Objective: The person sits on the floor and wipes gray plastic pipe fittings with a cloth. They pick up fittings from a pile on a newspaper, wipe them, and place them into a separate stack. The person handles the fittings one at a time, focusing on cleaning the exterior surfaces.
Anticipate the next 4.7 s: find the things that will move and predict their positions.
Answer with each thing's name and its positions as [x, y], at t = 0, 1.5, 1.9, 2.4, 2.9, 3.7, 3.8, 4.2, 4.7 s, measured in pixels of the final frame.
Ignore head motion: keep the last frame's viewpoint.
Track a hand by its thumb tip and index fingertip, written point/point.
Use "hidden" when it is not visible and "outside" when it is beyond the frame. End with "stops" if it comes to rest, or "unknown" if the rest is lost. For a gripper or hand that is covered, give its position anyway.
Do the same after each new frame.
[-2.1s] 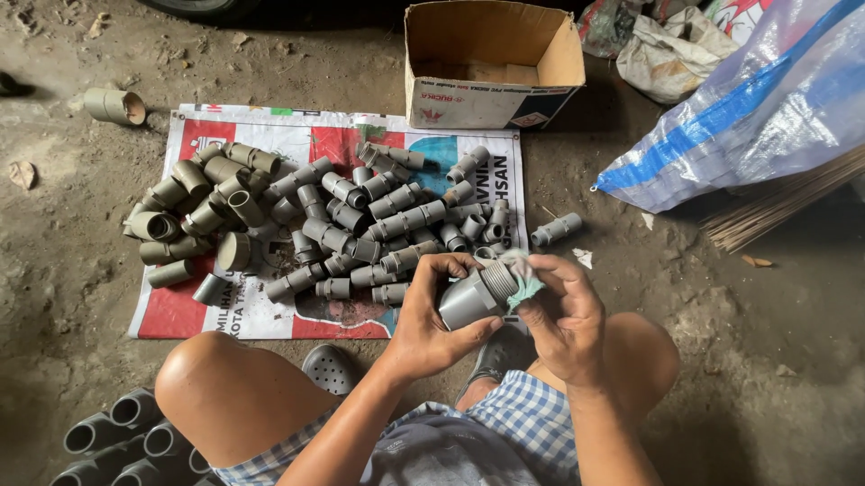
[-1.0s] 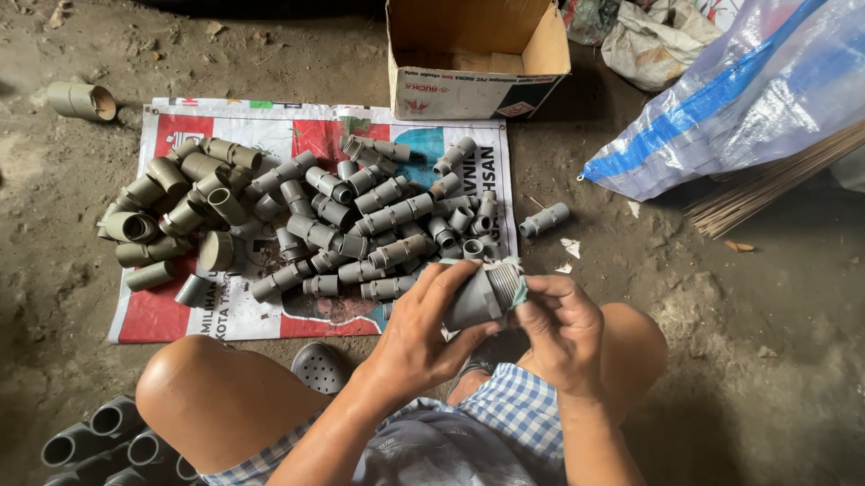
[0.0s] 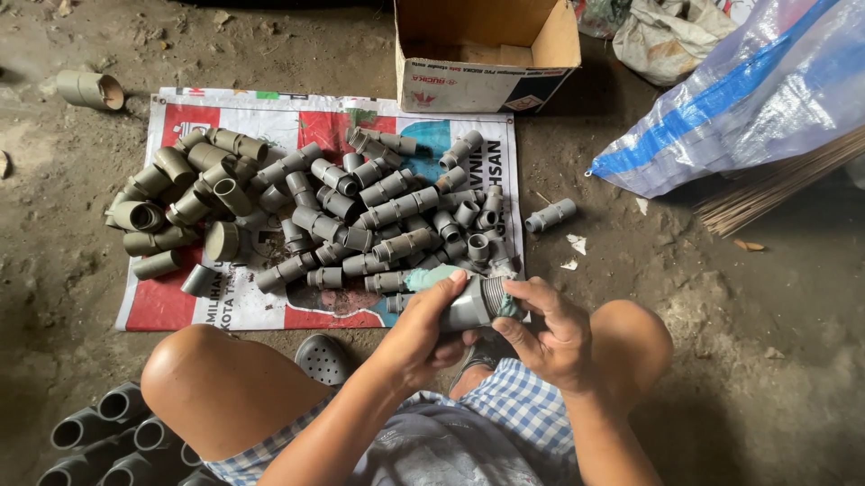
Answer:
gray threaded pipe fitting: [472, 304] [489, 301] [493, 313] [482, 301] [468, 272] [464, 292] [466, 293] [460, 289] [477, 303]
teal wiping cloth: [466, 289] [504, 343] [470, 285] [485, 320] [557, 282] [480, 295] [494, 279] [533, 288] [550, 291]
left hand: [465, 271]/[481, 304] [468, 318]/[480, 261] [494, 325]/[478, 289] [465, 269]/[466, 289] [445, 252]/[485, 274] [451, 269]/[473, 276] [451, 260]/[474, 282] [439, 259]/[478, 296] [496, 337]/[479, 260]
right hand: [501, 318]/[509, 284] [528, 323]/[547, 299] [525, 304]/[530, 300] [505, 322]/[518, 289] [600, 290]/[633, 250] [488, 283]/[491, 264] [502, 283]/[508, 258] [559, 260]/[539, 250] [571, 274]/[556, 253]

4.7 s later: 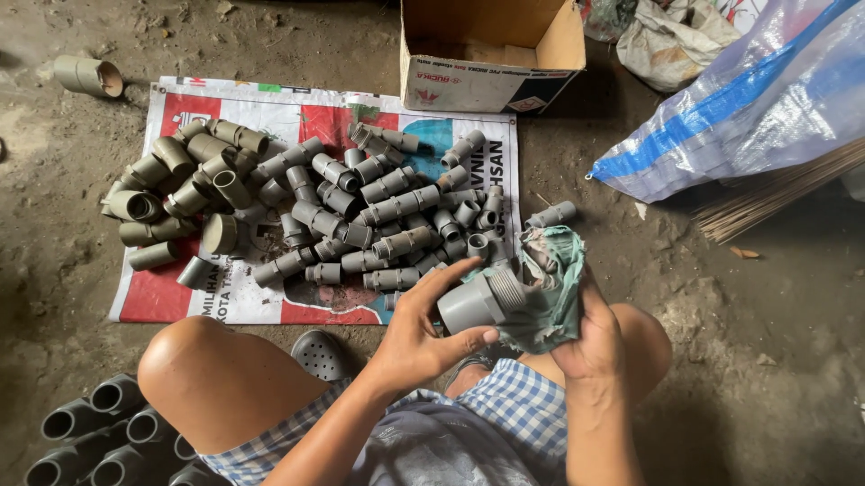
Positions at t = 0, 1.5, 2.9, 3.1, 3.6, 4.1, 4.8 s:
gray threaded pipe fitting: [480, 301] [476, 289] [468, 313] [459, 313] [476, 307] [468, 343] [423, 331]
teal wiping cloth: [551, 292] [474, 360] [559, 307] [570, 292] [487, 304] [471, 320] [516, 355]
left hand: [499, 336]/[483, 259] [496, 314]/[467, 269] [458, 284]/[486, 303] [454, 286]/[474, 297] [467, 283]/[461, 289] [458, 301]/[449, 323] [423, 295]/[426, 310]
right hand: [573, 275]/[559, 254] [468, 307]/[472, 284] [524, 247]/[506, 235] [491, 277]/[479, 258] [508, 286]/[514, 305] [466, 333]/[464, 319] [569, 323]/[557, 286]

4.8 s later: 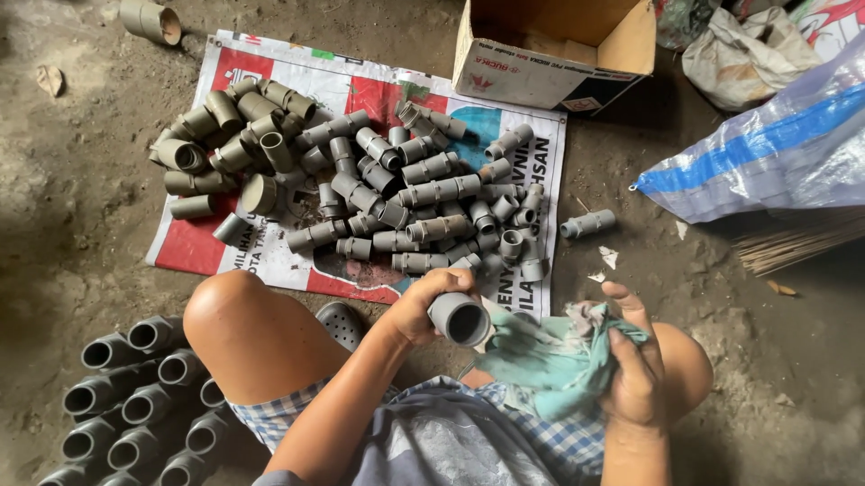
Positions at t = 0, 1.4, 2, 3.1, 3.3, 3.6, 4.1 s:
gray threaded pipe fitting: [459, 319] [471, 314] [479, 311] [470, 263] [499, 278] [531, 285] [541, 294]
teal wiping cloth: [551, 356] [504, 348] [466, 355] [498, 335] [496, 333] [486, 288] [478, 312]
left hand: [464, 283]/[464, 298] [463, 285]/[485, 284] [460, 275]/[480, 277] [458, 249]/[471, 271] [489, 273]/[492, 266] [502, 330]/[494, 269] [470, 310]/[468, 316]
right hand: [614, 332]/[604, 293] [525, 301]/[510, 299] [472, 364]/[492, 343] [509, 326]/[510, 314] [529, 291]/[507, 284] [540, 279]/[508, 277] [557, 294]/[533, 291]

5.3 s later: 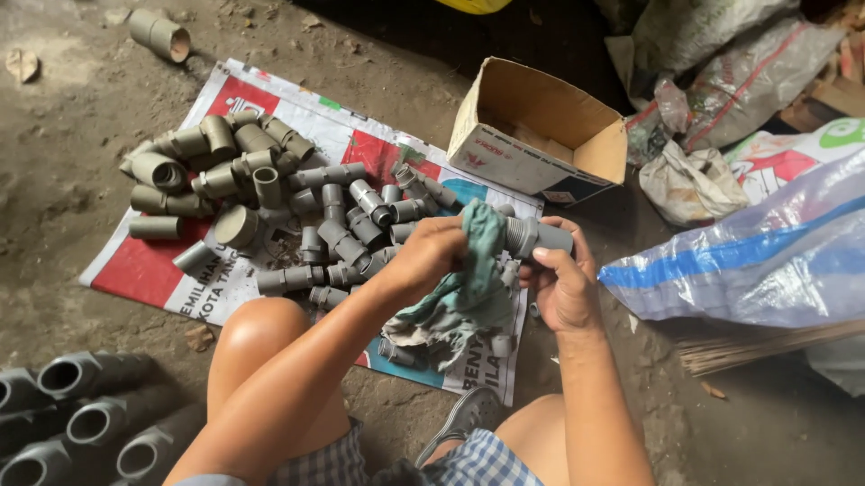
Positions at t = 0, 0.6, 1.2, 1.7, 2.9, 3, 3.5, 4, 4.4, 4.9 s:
gray threaded pipe fitting: [537, 240] [542, 263] [542, 271] [519, 281] [555, 254] [548, 254] [528, 258] [518, 302] [543, 294] [569, 267]
teal wiping cloth: [458, 290] [467, 291] [473, 287] [470, 290] [454, 274] [454, 268] [456, 270] [458, 272] [464, 278] [450, 294]
left hand: [479, 244]/[488, 247] [503, 262]/[504, 254] [502, 262]/[497, 266] [491, 241]/[488, 254] [463, 225]/[469, 236] [467, 228]/[474, 235] [478, 232]/[486, 233] [474, 220]/[480, 231] [465, 266]/[456, 274] [484, 232]/[491, 232]
right hand: [539, 252]/[546, 224] [550, 252]/[545, 243] [547, 260]/[555, 248] [499, 282]/[535, 262] [586, 240]/[570, 238] [574, 241]/[563, 238] [537, 249]/[541, 236] [519, 286]/[508, 274] [545, 283]/[542, 270] [588, 254]/[576, 234]

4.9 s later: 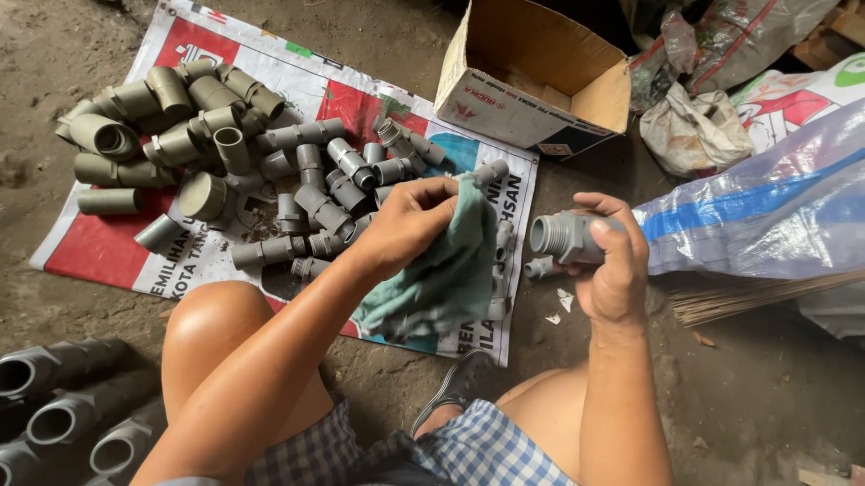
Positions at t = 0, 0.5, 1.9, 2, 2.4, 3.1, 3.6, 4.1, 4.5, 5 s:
gray threaded pipe fitting: [573, 236] [536, 234] [512, 269] [521, 259] [523, 249] [518, 252] [532, 247] [531, 247] [532, 243] [545, 247]
teal wiping cloth: [439, 273] [455, 238] [449, 259] [457, 249] [462, 231] [462, 234] [475, 230] [479, 232] stops
left hand: [476, 200]/[484, 200] [489, 225]/[488, 235] [478, 238]/[473, 253] [483, 234]/[480, 246] [485, 231]/[479, 241] [478, 221]/[475, 233] [487, 219]/[492, 231] [498, 235]/[487, 241] [496, 243]/[490, 243] [493, 236]/[487, 239]
right hand: [596, 221]/[581, 197] [554, 229]/[547, 205] [490, 282]/[518, 248] [497, 273]/[529, 233] [504, 258]/[535, 223] [495, 263]/[498, 252] [512, 247]/[540, 222] [545, 219]/[525, 228] [554, 217]/[524, 229] [503, 260]/[556, 217]

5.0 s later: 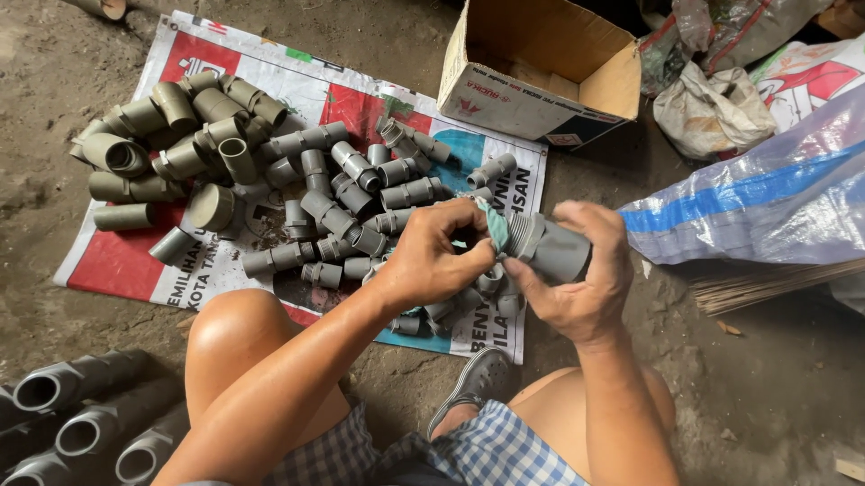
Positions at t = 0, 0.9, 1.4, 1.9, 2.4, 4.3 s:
gray threaded pipe fitting: [547, 247] [530, 242] [529, 246] [532, 251] [530, 232] outside
teal wiping cloth: [484, 232] [468, 220] [468, 237] [491, 233] [462, 246] [432, 230]
left hand: [494, 238]/[488, 241] [478, 228]/[476, 239] [493, 253]/[488, 244] [485, 242]/[489, 242] [477, 208]/[489, 214] [440, 204]/[435, 209]
right hand: [505, 263]/[558, 216] [508, 253]/[547, 218] [548, 215]/[515, 252] [557, 222]/[499, 256] [567, 217]/[534, 234] outside

